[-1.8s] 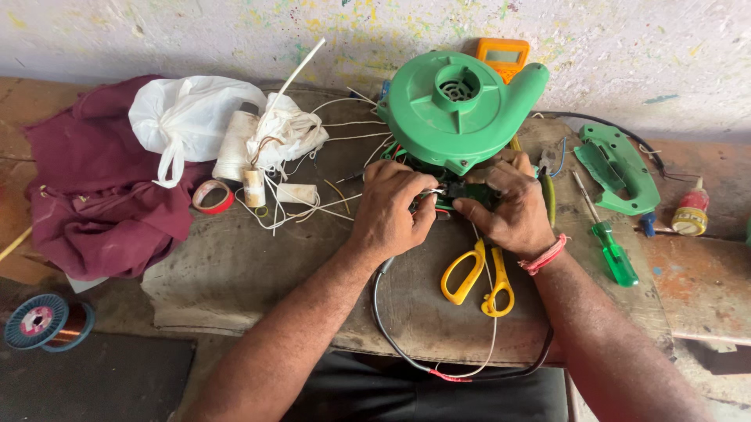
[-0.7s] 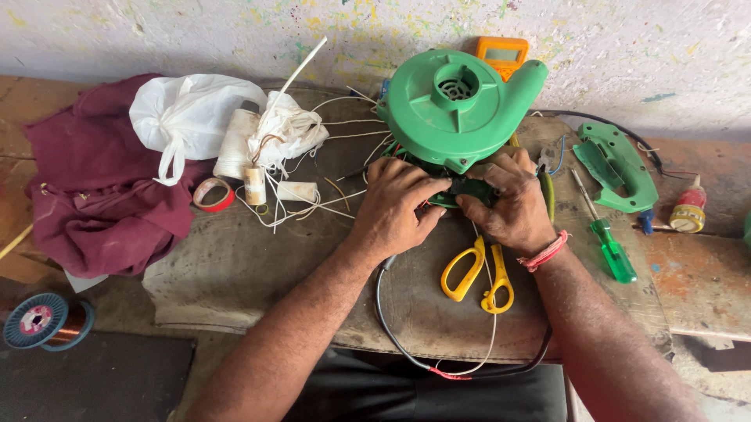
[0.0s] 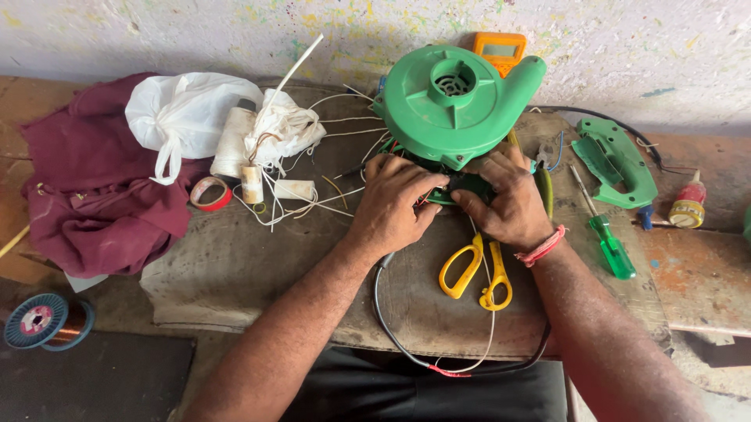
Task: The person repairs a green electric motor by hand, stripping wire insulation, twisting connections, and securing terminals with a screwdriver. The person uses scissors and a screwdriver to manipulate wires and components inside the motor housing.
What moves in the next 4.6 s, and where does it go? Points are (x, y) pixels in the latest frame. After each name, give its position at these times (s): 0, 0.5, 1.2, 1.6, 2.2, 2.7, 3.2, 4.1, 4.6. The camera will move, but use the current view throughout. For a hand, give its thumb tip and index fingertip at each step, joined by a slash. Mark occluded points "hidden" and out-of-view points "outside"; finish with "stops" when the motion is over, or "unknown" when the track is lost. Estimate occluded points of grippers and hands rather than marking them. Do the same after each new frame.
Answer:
black power cord with red tape: (435, 369) (435, 369) (435, 369) (435, 369) (414, 366) (386, 349) (398, 366) (423, 385) (423, 377)
black trigger switch with wires: (460, 183) (458, 182) (457, 185) (457, 184) (459, 184) (461, 183) (467, 209) (495, 196) (492, 188)
left hand: (436, 208)/(445, 180) (437, 209)/(446, 178) (441, 211)/(443, 186) (421, 186)/(409, 164) (386, 194)/(377, 186) (354, 161)/(360, 153) (366, 206)/(358, 207) (498, 270)/(530, 262) (401, 246)/(394, 230)
right hand: (458, 200)/(464, 171) (456, 197)/(457, 165) (454, 200)/(457, 173) (454, 200)/(454, 164) (454, 199)/(456, 166) (455, 198)/(461, 165) (457, 222)/(466, 191) (472, 202)/(487, 175) (486, 200)/(496, 168)

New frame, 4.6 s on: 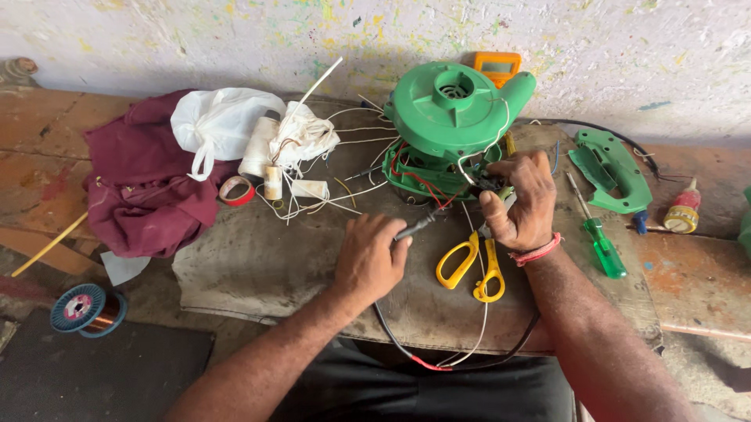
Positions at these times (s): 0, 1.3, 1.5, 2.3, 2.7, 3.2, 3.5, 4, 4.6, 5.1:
black power cord with red tape: (424, 363) (389, 325) (389, 324) (392, 338) (399, 349) (397, 340) stops
black trigger switch with wires: (487, 186) (451, 186) (451, 187) (456, 185) (470, 182) (467, 181) (463, 199) (468, 195) (470, 193) (474, 181)
left hand: (407, 241)/(401, 227) (357, 157)/(356, 148) (358, 159)/(358, 152) (388, 169)/(385, 172) (393, 176)/(397, 177) stops
right hand: (481, 196)/(491, 170) (447, 203)/(460, 177) (446, 203)/(460, 177) (454, 203)/(463, 176) (469, 198)/(472, 170) (468, 194)/(472, 167) (467, 212)/(464, 188) (465, 217)/(472, 192) (461, 212)/(462, 180) (470, 195)/(473, 165)

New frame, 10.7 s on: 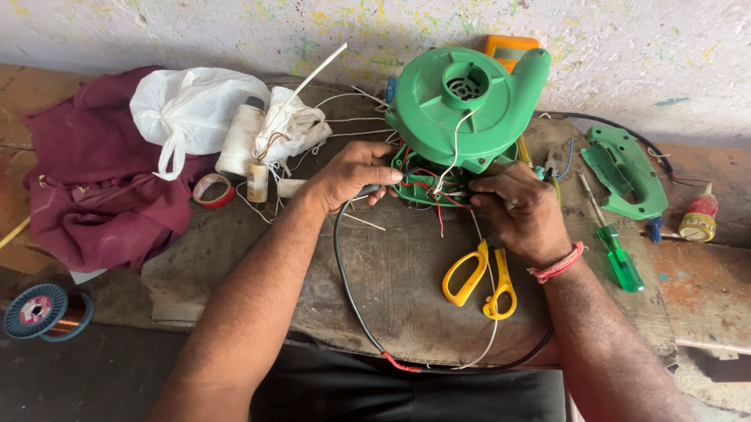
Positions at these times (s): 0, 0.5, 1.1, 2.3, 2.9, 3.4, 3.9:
left hand: (396, 175)/(404, 171) (396, 175)/(403, 172) (396, 176)/(404, 171) (393, 165)/(408, 146) (390, 166)/(391, 136) (453, 222)/(460, 194) (460, 193)/(457, 177)
right hand: (475, 202)/(475, 184) (476, 202)/(478, 183) (474, 202)/(475, 183) (461, 219)/(452, 180) (464, 218)/(465, 169) (472, 210)/(484, 154) (473, 212)/(484, 160)

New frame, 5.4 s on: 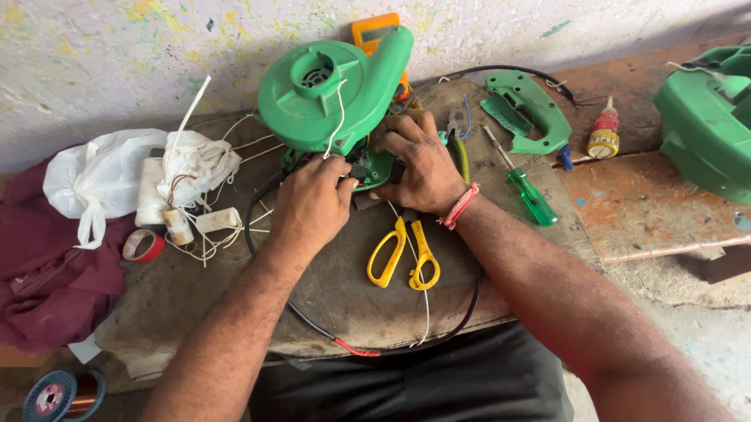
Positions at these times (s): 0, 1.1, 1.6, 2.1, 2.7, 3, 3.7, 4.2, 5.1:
left hand: (354, 181)/(345, 171) (351, 175)/(345, 165) (348, 178)/(358, 167) (349, 177)/(356, 163) (353, 176)/(357, 164) (354, 180)/(359, 166) (355, 182)/(355, 158) (355, 186)/(352, 166) (344, 198)/(336, 164)
right hand: (379, 199)/(375, 151) (379, 201)/(375, 152) (377, 200)/(374, 149) (376, 198)/(373, 152) (381, 195)/(379, 158) (382, 197)/(389, 169) (384, 185)/(392, 171) (380, 185)/(368, 165) (359, 207)/(345, 139)

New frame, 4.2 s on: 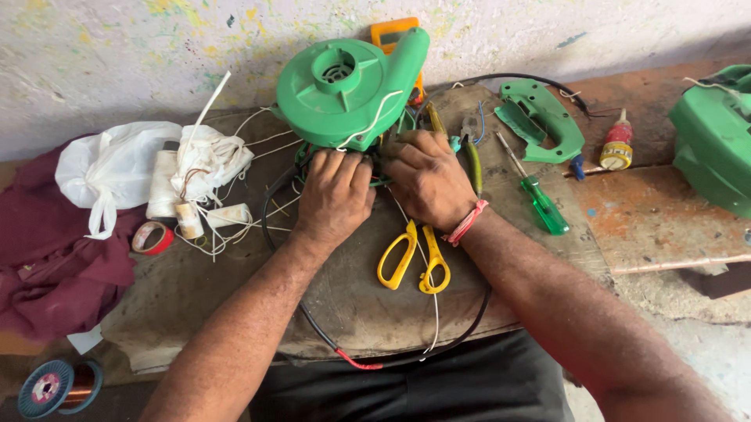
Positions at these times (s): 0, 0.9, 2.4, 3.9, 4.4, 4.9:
left hand: (367, 186)/(366, 166) (356, 197)/(350, 163) (341, 202)/(342, 174) (303, 179)/(297, 147) (326, 173)/(320, 157) (333, 177)/(335, 163)
right hand: (393, 186)/(382, 165) (371, 207)/(360, 138) (394, 214)/(371, 142) (392, 196)/(393, 186) stops

